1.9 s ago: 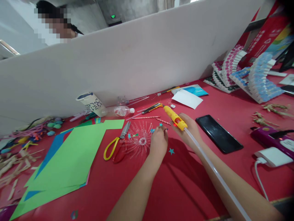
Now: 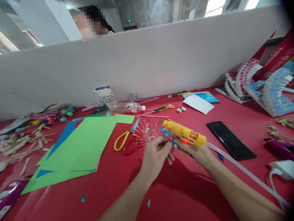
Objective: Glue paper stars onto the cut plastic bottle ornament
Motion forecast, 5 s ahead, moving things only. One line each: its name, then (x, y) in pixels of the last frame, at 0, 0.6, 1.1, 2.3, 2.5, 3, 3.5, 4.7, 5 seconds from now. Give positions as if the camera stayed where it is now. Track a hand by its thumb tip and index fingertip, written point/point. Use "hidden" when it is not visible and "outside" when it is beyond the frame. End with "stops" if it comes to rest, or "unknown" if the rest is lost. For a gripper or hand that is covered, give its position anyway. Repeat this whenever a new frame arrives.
yellow hot glue gun: (185, 134) (180, 145) (181, 146) (181, 146) (180, 147) (170, 157) (142, 167) (145, 164) (145, 164)
blue paper star: (173, 141) (148, 134) (149, 135) (149, 135) (149, 135) (135, 128) (144, 126) (154, 124) (155, 126)
left hand: (173, 142)/(173, 146) (146, 137)/(146, 137) (148, 139)/(149, 139) (148, 139)/(150, 139) (147, 141)/(150, 139) (134, 131)/(135, 131) (143, 129)/(144, 131) (150, 124)/(151, 127) (146, 130)/(150, 128)
right hand: (174, 139)/(177, 142) (169, 151)/(174, 153) (169, 151)/(171, 152) (170, 151)/(169, 151) (169, 151)/(170, 152) (168, 162)/(169, 158) (154, 167)/(147, 168) (156, 123)/(157, 124) (156, 125)/(157, 126)

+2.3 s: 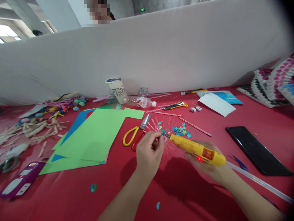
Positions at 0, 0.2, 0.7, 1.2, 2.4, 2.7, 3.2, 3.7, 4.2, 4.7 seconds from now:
yellow hot glue gun: (199, 150) (198, 152) (188, 162) (153, 167) (157, 163) stops
clear cut plastic bottle ornament: (164, 138) (164, 138) (164, 138) (164, 138) (162, 135) (162, 137) (163, 137) (164, 138) (166, 138) (166, 130)
blue paper star: (163, 134) (164, 134) (149, 125) (159, 124) (169, 123) (169, 124) (170, 124) (171, 124) (178, 117) (168, 127)
left hand: (162, 138)/(163, 138) (161, 140)/(165, 138) (148, 128)/(148, 128) (158, 127)/(159, 130) (164, 121)/(164, 125) (158, 127)/(163, 126) (160, 128)/(162, 124) (162, 129)/(164, 128) (164, 128)/(164, 128) (163, 124)/(166, 124)
right hand: (184, 153)/(183, 153) (184, 154)/(184, 154) (184, 166)/(185, 162) (165, 168)/(158, 168) (171, 121)/(173, 123) (171, 123)/(171, 125) (172, 124)/(173, 125) (173, 124)/(174, 125) (180, 117)/(182, 119) (174, 127)/(172, 129)

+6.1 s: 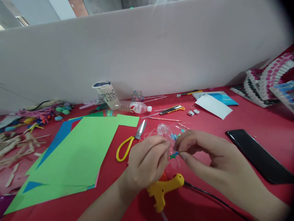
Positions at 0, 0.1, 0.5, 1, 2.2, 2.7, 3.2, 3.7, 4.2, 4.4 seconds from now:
clear cut plastic bottle ornament: (164, 137) (164, 137) (163, 137) (163, 135) (162, 135) (163, 135) (162, 134) (162, 134) (163, 135) (166, 143)
blue paper star: (176, 153) (175, 154) (177, 157) (174, 157) (174, 159) (175, 155) (175, 149) (174, 148) (172, 144) (170, 138)
left hand: (165, 150)/(172, 146) (165, 151)/(171, 148) (165, 151)/(170, 148) (165, 154)/(169, 149) (164, 159)/(170, 151) (167, 158)/(172, 150) (168, 151)/(174, 146) (168, 150)/(174, 145) (167, 146)/(175, 143) (162, 139)/(166, 139)
right hand: (185, 155)/(183, 161) (186, 156)/(181, 161) (189, 160)/(184, 165) (187, 161)/(179, 164) (187, 159)/(181, 166) (187, 158)/(185, 165) (184, 153)/(182, 156) (181, 149)/(180, 157) (176, 145)/(179, 153) (176, 138)/(172, 139)

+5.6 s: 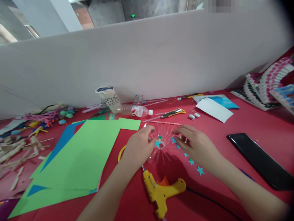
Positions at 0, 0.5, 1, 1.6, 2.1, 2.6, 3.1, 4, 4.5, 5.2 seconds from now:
clear cut plastic bottle ornament: (161, 145) (158, 142) (159, 141) (163, 144) (156, 155) (146, 151) (156, 155) (164, 165) (164, 157) (166, 160)
blue paper star: hidden hidden hidden hidden hidden hidden hidden (176, 148) (170, 143) (173, 133)
left hand: (154, 138)/(156, 132) (146, 134)/(148, 133) (150, 128)/(149, 122) (153, 139)/(153, 136) (145, 147)/(146, 143) (136, 146)/(135, 143) (146, 151)/(146, 147) (145, 151)/(148, 150) (147, 150)/(150, 148) (148, 154)/(148, 150)
right hand: (177, 137)/(174, 137) (180, 134)/(177, 134) (172, 153)/(171, 156) (186, 123)/(189, 129) (171, 137)/(169, 139) (160, 140)/(161, 140) (167, 132)/(166, 135) (181, 148)/(181, 152) (175, 143)/(171, 144) (177, 132)/(176, 135)

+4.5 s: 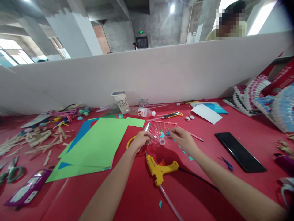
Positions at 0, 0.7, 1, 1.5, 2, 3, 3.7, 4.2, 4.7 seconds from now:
yellow hot glue gun: (159, 171) (159, 171) (159, 171) (159, 171) (156, 171) (180, 153) (186, 158) stops
blue paper star: (168, 133) (170, 127) (170, 126) (158, 140) (148, 146) hidden (157, 145) (158, 146) (160, 146)
left hand: (150, 141)/(152, 139) (150, 143)/(151, 140) (150, 135)/(150, 133) (161, 143)/(159, 148) (149, 148)/(150, 151) (170, 157)/(172, 157) (159, 147)/(158, 149) (161, 149)/(160, 151) (161, 149)/(161, 152)
right hand: (171, 133)/(168, 135) (173, 126)/(172, 129) (174, 126)/(173, 129) (168, 144)/(165, 144) (166, 172)/(159, 169) (174, 158)/(175, 160) (180, 163)/(183, 170) (177, 164)/(181, 169) (178, 164)/(183, 171)

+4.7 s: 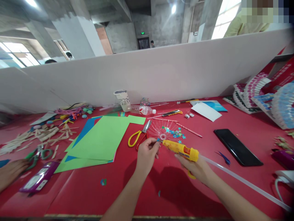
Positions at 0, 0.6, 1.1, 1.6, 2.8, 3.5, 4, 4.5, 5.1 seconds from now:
yellow hot glue gun: (181, 150) (181, 150) (181, 150) hidden (162, 157) stops
blue paper star: (159, 140) (159, 140) (159, 140) (158, 139) (163, 138) (170, 135) (164, 128) (163, 129) (167, 133)
left hand: (160, 142)/(160, 145) (160, 143)/(159, 145) (160, 142)/(160, 145) (158, 142)/(159, 145) (164, 141)/(164, 144) (155, 125)/(155, 126) (159, 131)/(159, 129) (163, 131)/(163, 130) (166, 131)/(167, 132)

